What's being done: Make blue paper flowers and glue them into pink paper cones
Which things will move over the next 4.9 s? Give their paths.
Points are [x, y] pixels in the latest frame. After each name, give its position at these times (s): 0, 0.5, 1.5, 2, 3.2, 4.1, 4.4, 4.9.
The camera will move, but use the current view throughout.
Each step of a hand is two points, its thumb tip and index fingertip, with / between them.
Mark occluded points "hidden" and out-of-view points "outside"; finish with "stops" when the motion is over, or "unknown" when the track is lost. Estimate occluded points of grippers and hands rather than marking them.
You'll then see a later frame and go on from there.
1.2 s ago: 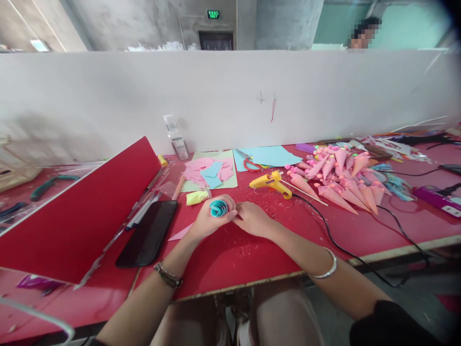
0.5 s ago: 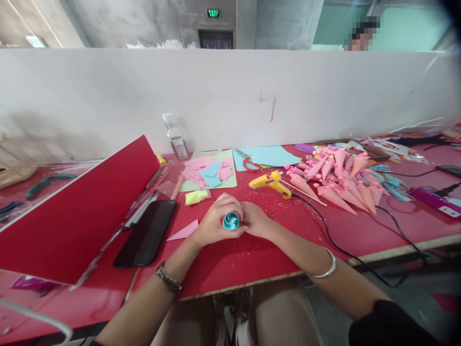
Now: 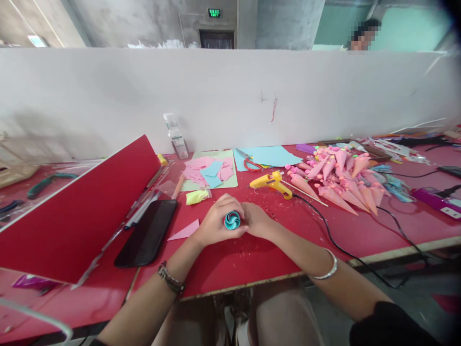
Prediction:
pink paper cone with blue flower: [233, 219] [233, 217] [234, 223] [233, 220] [233, 217] [228, 210] [225, 205] [226, 190]
left hand: [247, 229]/[244, 221] [233, 222]/[244, 217] [233, 216]/[242, 222] [232, 211]/[241, 222] [245, 220]/[240, 216] [243, 214]/[235, 218] [240, 210]/[236, 209] [231, 200]/[230, 203]
right hand: [233, 220]/[235, 223] [233, 215]/[232, 218] [229, 221]/[232, 221] [229, 220]/[233, 222] [232, 218]/[233, 221] [229, 223]/[229, 227] [226, 223]/[224, 224] [223, 217]/[224, 222]

